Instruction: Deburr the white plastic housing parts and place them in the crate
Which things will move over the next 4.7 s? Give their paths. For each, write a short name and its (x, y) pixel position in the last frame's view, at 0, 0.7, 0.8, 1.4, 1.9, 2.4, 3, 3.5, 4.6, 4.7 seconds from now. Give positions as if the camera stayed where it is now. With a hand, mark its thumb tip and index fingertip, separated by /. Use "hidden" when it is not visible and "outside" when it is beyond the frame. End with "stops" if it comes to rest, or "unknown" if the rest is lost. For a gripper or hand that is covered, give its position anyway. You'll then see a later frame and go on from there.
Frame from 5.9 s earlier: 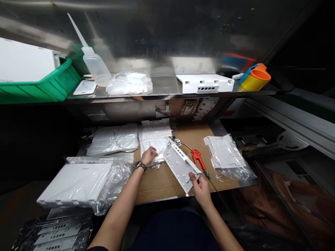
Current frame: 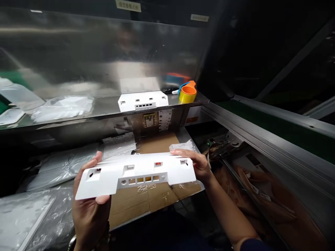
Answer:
white plastic housing: (137, 173) (136, 181) (134, 169) (131, 171) (130, 177) (140, 177) (99, 198) (73, 212) (96, 183) (96, 182)
small white deburring tool: hidden hidden hidden hidden hidden hidden (141, 174) (140, 158) (94, 192) (107, 175)
right hand: (182, 166)/(178, 153) (175, 170)/(170, 165) (175, 165)/(171, 159) (179, 167)/(171, 158) (171, 171)/(167, 161) (170, 167)/(168, 160) (139, 170)/(137, 165) (140, 158)/(141, 156) (100, 187)/(96, 187) (107, 179)/(104, 179)

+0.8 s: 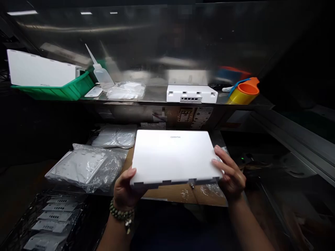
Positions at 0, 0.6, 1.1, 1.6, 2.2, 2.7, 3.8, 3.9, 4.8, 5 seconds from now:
white plastic housing: (175, 158) (171, 158) (167, 163) (177, 166) (135, 169) (117, 172) (136, 157) (137, 156) (127, 153) (128, 153)
small white deburring tool: hidden hidden hidden hidden (169, 164) (169, 148) (138, 163) (148, 154) (126, 182) (128, 181)
left hand: (132, 164)/(148, 160) (133, 175)/(147, 154) (140, 159)/(142, 157) (150, 172)/(154, 170) (117, 185)/(121, 171) (102, 183)/(109, 174) (125, 170)/(122, 155) (127, 169)/(123, 154) (116, 156)/(109, 145) (116, 157)/(111, 146)
right hand: (215, 169)/(215, 161) (220, 172)/(211, 159) (207, 173)/(204, 161) (206, 169)/(205, 160) (168, 159)/(167, 154) (169, 148)/(169, 147) (143, 162)/(141, 161) (149, 158)/(146, 156) (130, 183)/(124, 181) (132, 180)/(128, 179)

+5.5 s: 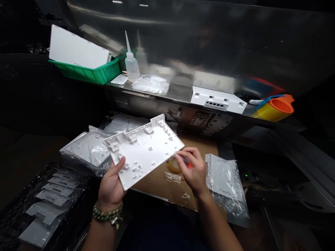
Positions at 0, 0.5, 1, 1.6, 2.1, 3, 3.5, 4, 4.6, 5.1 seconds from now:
white plastic housing: (143, 151) (134, 159) (136, 176) (150, 177) (151, 181) (152, 181) (199, 177) (204, 179) (166, 162) (166, 161)
small white deburring tool: (175, 154) (180, 153) (179, 140) (172, 145) (152, 160) (178, 161) hidden hidden hidden hidden
left hand: (125, 158)/(119, 144) (110, 165)/(105, 152) (109, 181)/(104, 164) (137, 181)/(128, 164) (154, 176)/(146, 159) (138, 180)/(138, 175) (160, 159)/(158, 157) (158, 151)/(156, 150) (159, 152)/(158, 149) unknown
right hand: (176, 157)/(174, 155) (182, 157)/(179, 154) (184, 142)/(181, 141) (173, 148)/(171, 147) (158, 161)/(155, 157) (177, 169)/(172, 172) (222, 187)/(214, 181) (232, 196)/(223, 187) (172, 168)/(171, 165) (171, 167)/(169, 167)

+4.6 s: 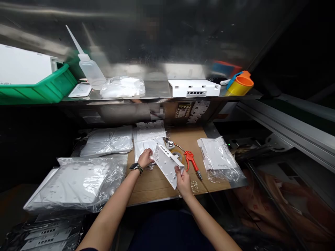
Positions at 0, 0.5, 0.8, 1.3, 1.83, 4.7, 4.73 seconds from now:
white plastic housing: (167, 164) (167, 163) (168, 165) (167, 163) (174, 162) hidden hidden
white plastic housing: hidden hidden hidden hidden hidden (247, 146) (239, 148)
right hand: (176, 167)/(173, 165) (174, 166)/(172, 167) (177, 169)/(173, 168) (173, 167)/(170, 167) (185, 176)/(180, 171) (306, 155)/(297, 143) (292, 156)/(285, 146)

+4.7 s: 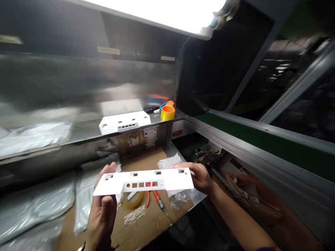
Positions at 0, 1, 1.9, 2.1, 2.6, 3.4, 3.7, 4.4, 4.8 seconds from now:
white plastic housing: (143, 181) (113, 200) (116, 189) (116, 189) (114, 193) (119, 203) (122, 202) (124, 200) (103, 215)
left hand: (109, 191)/(106, 168) (64, 242)/(47, 212) (55, 239)/(82, 206) (58, 242)/(81, 202) outside/(76, 212) (81, 230)/(87, 224) (80, 235)/(87, 226) (43, 240)/(87, 224) (60, 234)/(83, 216)
right hand: (186, 173)/(178, 166) (150, 184)/(147, 173) (162, 179)/(154, 172) (162, 183)/(155, 173) (160, 187)/(154, 175) (157, 183)/(154, 173) (157, 185)/(154, 180) (157, 186)/(156, 182) (147, 202)/(137, 202)

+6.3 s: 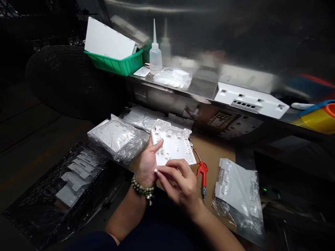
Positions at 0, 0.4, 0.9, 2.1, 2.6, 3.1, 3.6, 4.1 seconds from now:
white plastic housing: (173, 144) (173, 144) (166, 144) (176, 161) (177, 168) (176, 169) (168, 170) (134, 191)
small white deburring tool: (156, 170) (193, 158) (208, 159) (219, 140) (185, 144) (186, 146) (200, 152) (187, 162)
left hand: (163, 139)/(160, 128) (154, 138)/(157, 130) (142, 140)/(152, 132) (153, 153)/(155, 136) (177, 162)/(171, 142) (178, 164)/(171, 145) (151, 163)/(151, 149) (113, 184)/(125, 170)
right hand: (164, 173)/(159, 168) (197, 161)/(196, 158) (212, 162)/(210, 158) (224, 142)/(222, 140) (190, 149)/(187, 144) (191, 149)/(188, 145) (202, 151)/(200, 151) (197, 165)/(200, 164)

